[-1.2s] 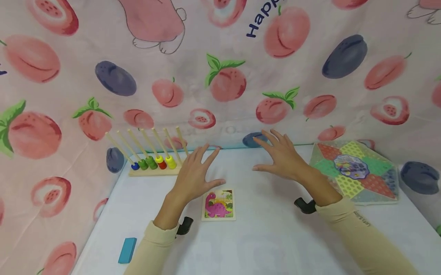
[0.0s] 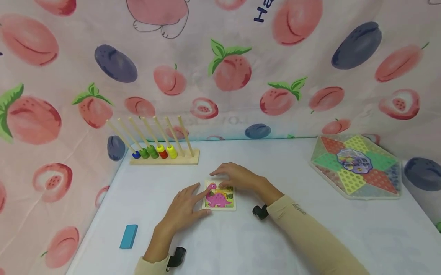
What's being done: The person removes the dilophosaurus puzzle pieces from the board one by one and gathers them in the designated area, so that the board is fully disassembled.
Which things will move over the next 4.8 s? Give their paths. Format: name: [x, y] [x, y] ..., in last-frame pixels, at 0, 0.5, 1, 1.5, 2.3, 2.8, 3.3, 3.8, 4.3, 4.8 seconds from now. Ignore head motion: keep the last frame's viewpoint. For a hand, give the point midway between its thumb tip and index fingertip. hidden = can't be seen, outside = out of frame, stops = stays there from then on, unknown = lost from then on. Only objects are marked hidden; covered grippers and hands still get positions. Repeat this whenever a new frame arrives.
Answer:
puzzle piece with pink dinosaur head: [212, 186] [212, 186] [212, 186] [212, 186] [212, 186] [212, 185] [216, 176] [236, 157] [245, 158] [246, 160]
right hand: [216, 182] [213, 185] [212, 184] [212, 184] [211, 183] [211, 184] [217, 173] [236, 155] [243, 157] [245, 160]

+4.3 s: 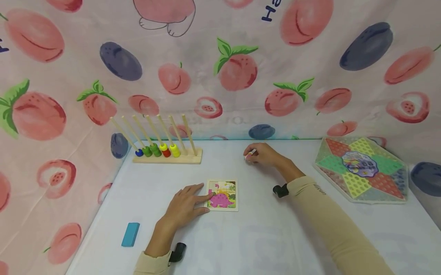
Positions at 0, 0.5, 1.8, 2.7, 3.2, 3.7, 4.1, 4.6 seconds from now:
right hand: [247, 157] [248, 161] [242, 160] [218, 184] stops

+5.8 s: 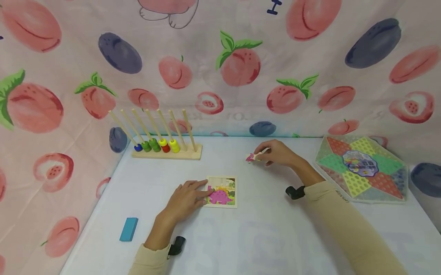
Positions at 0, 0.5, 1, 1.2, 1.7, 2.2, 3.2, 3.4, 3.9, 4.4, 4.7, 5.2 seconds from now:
right hand: [256, 156] [262, 156] [262, 155] [261, 155] [263, 158] [258, 156] [228, 186] [228, 188] [227, 189] [227, 188] [227, 188] [228, 180]

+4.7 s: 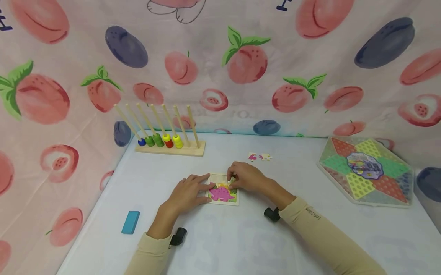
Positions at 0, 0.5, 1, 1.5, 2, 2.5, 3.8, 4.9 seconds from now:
puzzle piece with dark brown corner: [233, 179] [234, 176] [275, 155] [281, 157] stops
right hand: [229, 186] [230, 178] [271, 157] [282, 157] [281, 157] [274, 154] [218, 189] [216, 192]

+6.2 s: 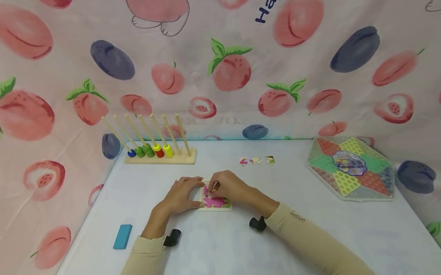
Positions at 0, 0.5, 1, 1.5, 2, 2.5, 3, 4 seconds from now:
puzzle piece with pink dinosaur neck: [207, 191] [233, 164] [241, 171] [243, 174] [242, 173] [242, 174] [242, 173] hidden
right hand: [211, 194] [236, 166] [245, 171] [245, 173] [244, 174] [246, 172] [245, 171] [220, 193]

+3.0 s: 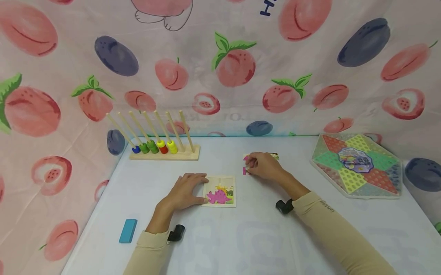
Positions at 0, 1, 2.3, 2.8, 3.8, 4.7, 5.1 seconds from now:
pink and yellow puzzle piece: [220, 191] [220, 191] [220, 191] [220, 190] [227, 180] [262, 167] [263, 168]
right hand: [249, 168] [223, 189] [221, 189] [220, 191] [227, 179] [263, 165] [263, 167]

